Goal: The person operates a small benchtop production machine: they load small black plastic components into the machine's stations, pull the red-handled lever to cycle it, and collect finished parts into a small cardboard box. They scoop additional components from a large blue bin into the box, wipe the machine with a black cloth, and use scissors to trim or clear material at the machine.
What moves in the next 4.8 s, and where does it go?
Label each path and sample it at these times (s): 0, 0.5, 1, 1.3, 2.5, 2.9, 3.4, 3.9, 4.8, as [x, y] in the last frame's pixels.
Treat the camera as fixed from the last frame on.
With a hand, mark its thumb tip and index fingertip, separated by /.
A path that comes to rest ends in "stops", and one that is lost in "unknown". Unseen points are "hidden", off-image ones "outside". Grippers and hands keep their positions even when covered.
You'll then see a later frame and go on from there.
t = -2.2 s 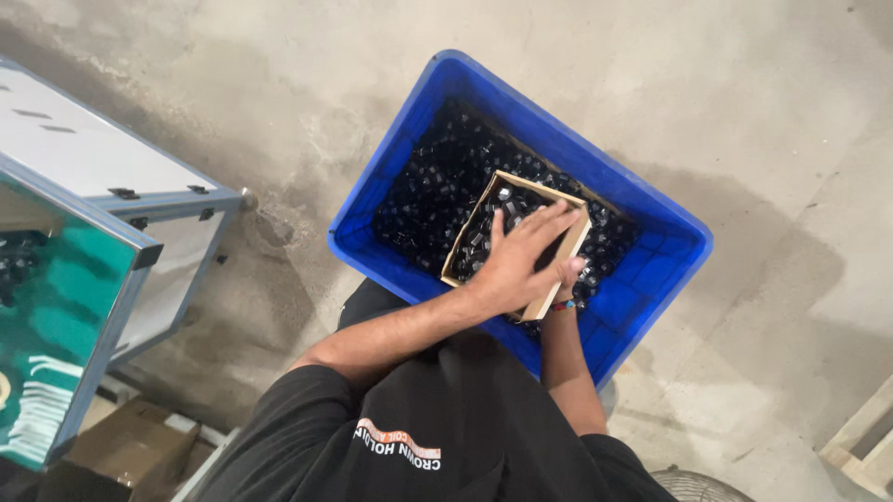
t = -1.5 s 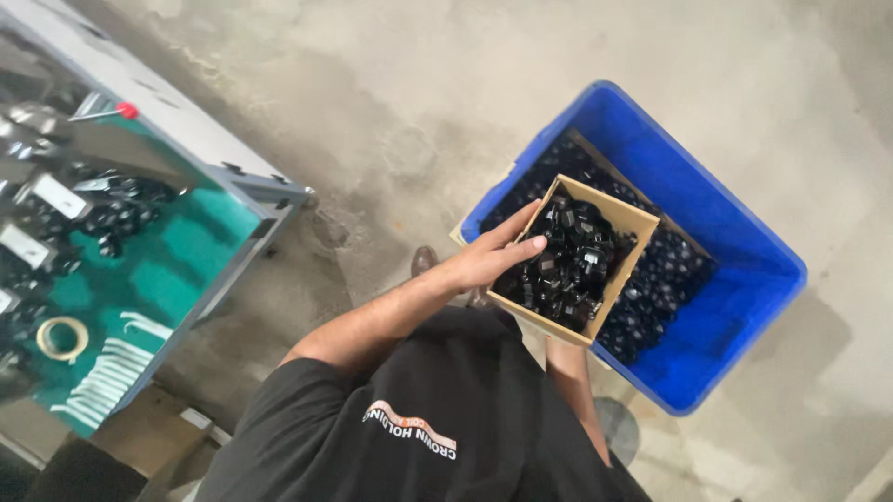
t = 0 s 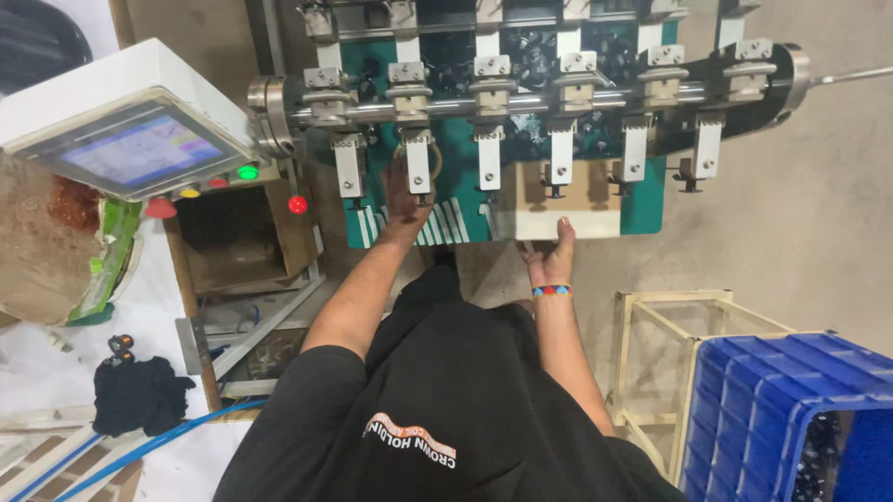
small cardboard box with white base: [567, 199] [490, 178] [568, 191] [596, 219] [583, 205] [649, 329] outside outside [808, 487]
roll of beige tape: [417, 156] [387, 184] [394, 180] [400, 144] [394, 137] stops
left hand: [434, 173]/[432, 147] [408, 200]/[399, 192] [430, 199]/[419, 182] [435, 174]/[427, 150] [521, 199]/[527, 186] [557, 226]/[575, 207] [611, 278]/[614, 267] [600, 293]/[590, 277] [489, 307]/[472, 320]
right hand: [572, 208]/[561, 195] [504, 170]/[501, 172] [598, 200]/[584, 196] [646, 248]/[616, 215] [624, 228]/[651, 226] [709, 383]/[692, 349] outside outside [615, 331]/[619, 317]

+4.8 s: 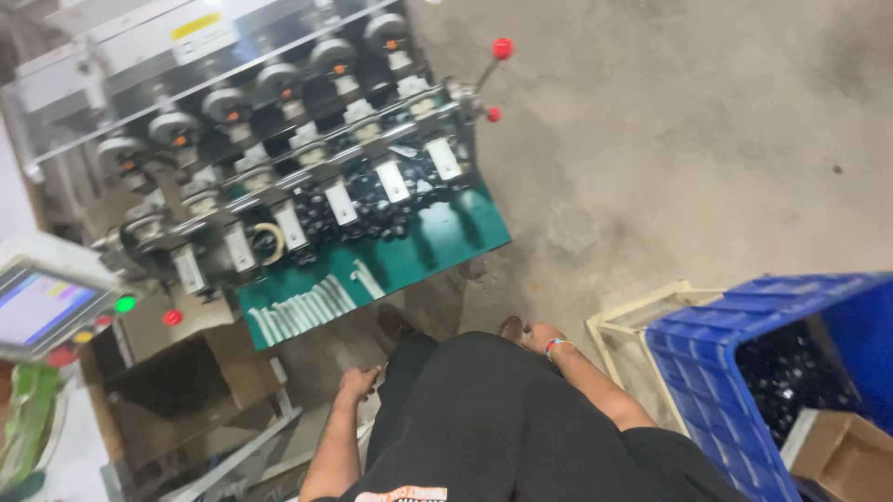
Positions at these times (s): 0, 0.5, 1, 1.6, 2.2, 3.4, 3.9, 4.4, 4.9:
long lever with large red knob: [501, 50] [501, 50] [501, 50] [498, 49] [490, 68] [482, 78] [497, 60] stops
rotating metal shaft with six coil holders: [296, 179] [296, 179] [296, 179] [296, 179] [296, 179] [296, 179] [314, 186] [304, 180] [304, 180]
left hand: [388, 358]/[381, 376] [308, 346]/[310, 368] [287, 322]/[290, 338] [125, 299]/[154, 298] [160, 272]/[192, 272] [167, 274]/[184, 280] [107, 294]/[154, 276] [108, 298]/[153, 288] [324, 363]/[316, 386]
right hand: [513, 338]/[518, 325] [441, 299]/[448, 300] [454, 312]/[462, 318] [538, 37]/[522, 54] [484, 61]/[507, 51] [495, 74]/[514, 76] [474, 94]/[465, 110] [455, 102]/[457, 90] [491, 260]/[500, 260]

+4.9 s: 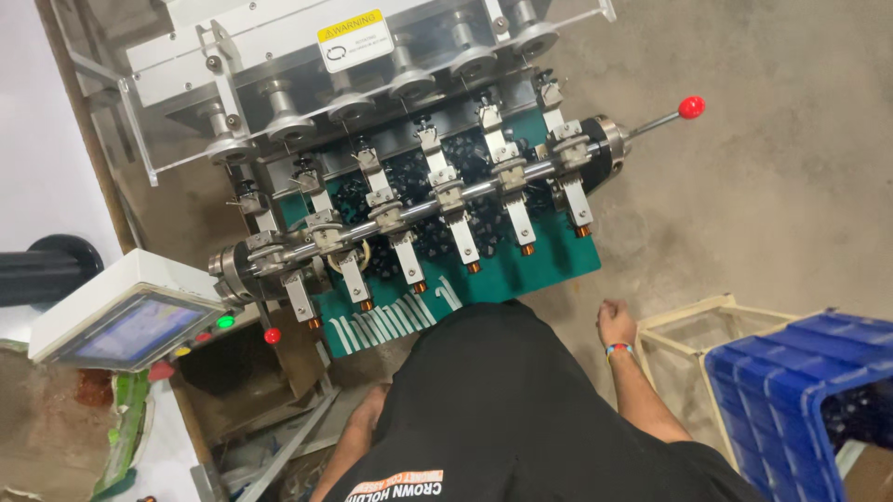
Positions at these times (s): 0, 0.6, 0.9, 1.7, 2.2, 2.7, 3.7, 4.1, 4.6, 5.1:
small cardboard box with white base: [885, 490] [885, 490] [885, 490] [851, 433] [872, 500] outside outside outside outside outside
left hand: [409, 380]/[399, 401] [517, 369]/[505, 363] [648, 389]/[625, 379] outside outside outside outside outside outside outside
right hand: [596, 294]/[601, 292] [651, 434]/[659, 432] outside outside outside outside outside outside outside outside

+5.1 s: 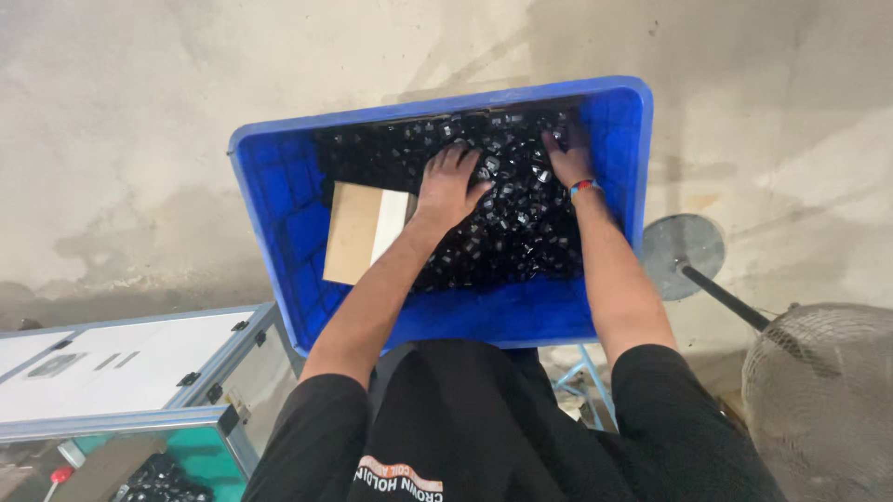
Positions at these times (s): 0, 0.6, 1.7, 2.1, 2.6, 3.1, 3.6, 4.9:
small cardboard box with white base: [367, 234] [367, 234] [367, 234] [367, 234] [367, 234] [367, 234] [367, 234] [321, 259]
left hand: [500, 174]/[490, 128] [525, 170]/[523, 99] [424, 220]/[439, 158] [461, 195]/[458, 170] [542, 233]/[533, 161] [540, 242]/[530, 190] [522, 259]/[518, 223] [365, 248]/[331, 220]
right hand: [526, 111]/[555, 88] [504, 135]/[543, 110] [404, 191]/[439, 153] [459, 203]/[484, 173] [509, 161]/[530, 139] [506, 192]/[520, 197] [501, 200]/[485, 219] [367, 257]/[389, 231]

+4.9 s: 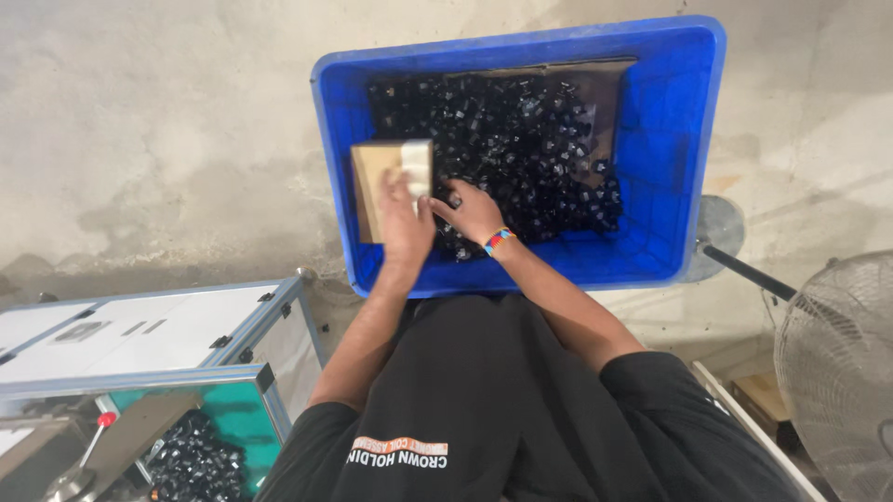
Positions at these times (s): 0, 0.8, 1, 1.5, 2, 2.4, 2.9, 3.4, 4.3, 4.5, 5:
small cardboard box with white base: [392, 188] [574, 130] [597, 130] [592, 114] [589, 114] [590, 114] [564, 122] [546, 136] [559, 131] [556, 140] [539, 153]
batch of small black plastic components: hidden hidden hidden hidden hidden hidden hidden hidden [521, 142] [528, 145] [487, 155]
left hand: [429, 185]/[398, 155] [547, 142]/[555, 135] [588, 123]/[594, 119] [583, 113]/[588, 115] [567, 110]/[577, 111] [577, 121]/[572, 123] [448, 121]/[437, 117] [488, 125]/[463, 114] [581, 119]/[557, 103] [593, 138]/[583, 124] [544, 133]/[531, 127]
right hand: [427, 198]/[445, 177] [583, 150]/[614, 103] [580, 134]/[640, 103] [575, 111]/[632, 95] [560, 102]/[635, 74] [579, 88]/[586, 89] [571, 82]/[568, 88] [552, 110]/[545, 115] [595, 63]/[555, 77] [596, 75]/[557, 81] [572, 157]/[544, 147]

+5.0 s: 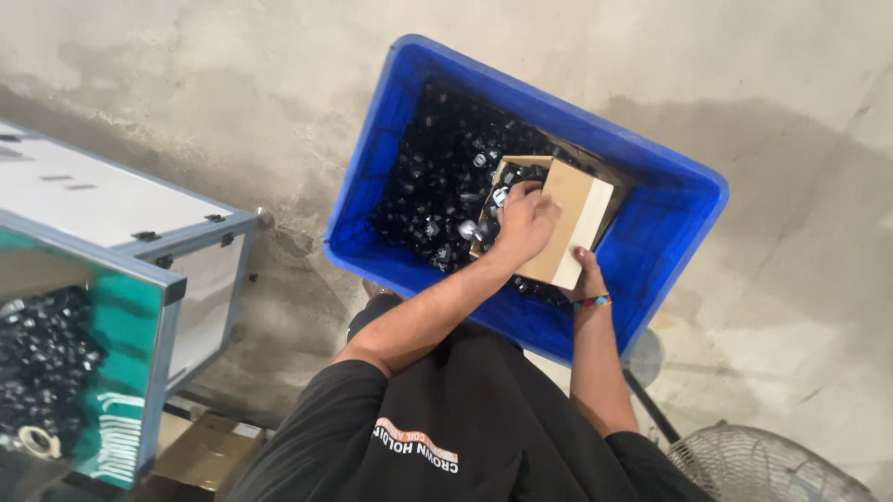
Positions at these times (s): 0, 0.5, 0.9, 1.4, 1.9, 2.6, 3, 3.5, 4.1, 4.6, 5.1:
small cardboard box with white base: [548, 219] [526, 250] [378, 251] [173, 317] [67, 379] [22, 383] [34, 383] [57, 375] [209, 343] [408, 222] [408, 222]
batch of small black plastic components: [505, 198] [522, 234] [372, 247] [148, 323] [33, 380] hidden hidden hidden hidden hidden hidden
left hand: [561, 205]/[552, 195] [451, 251]/[444, 224] [275, 270]/[306, 242] [185, 371]/[206, 352] [85, 403]/[104, 383] [32, 386]/[75, 354] [25, 381]/[50, 368] [45, 370]/[64, 354] [74, 357]/[90, 351] [70, 367]/[86, 364] [115, 354]/[119, 357]
right hand: [574, 236]/[552, 217] [559, 296]/[534, 245] [411, 291]/[381, 242] [177, 325]/[173, 308] [47, 401]/[70, 364] outside/[23, 372] outside/[30, 365] [45, 391]/[60, 359] [231, 393]/[229, 323] [434, 257]/[443, 234] [90, 318]/[76, 297]

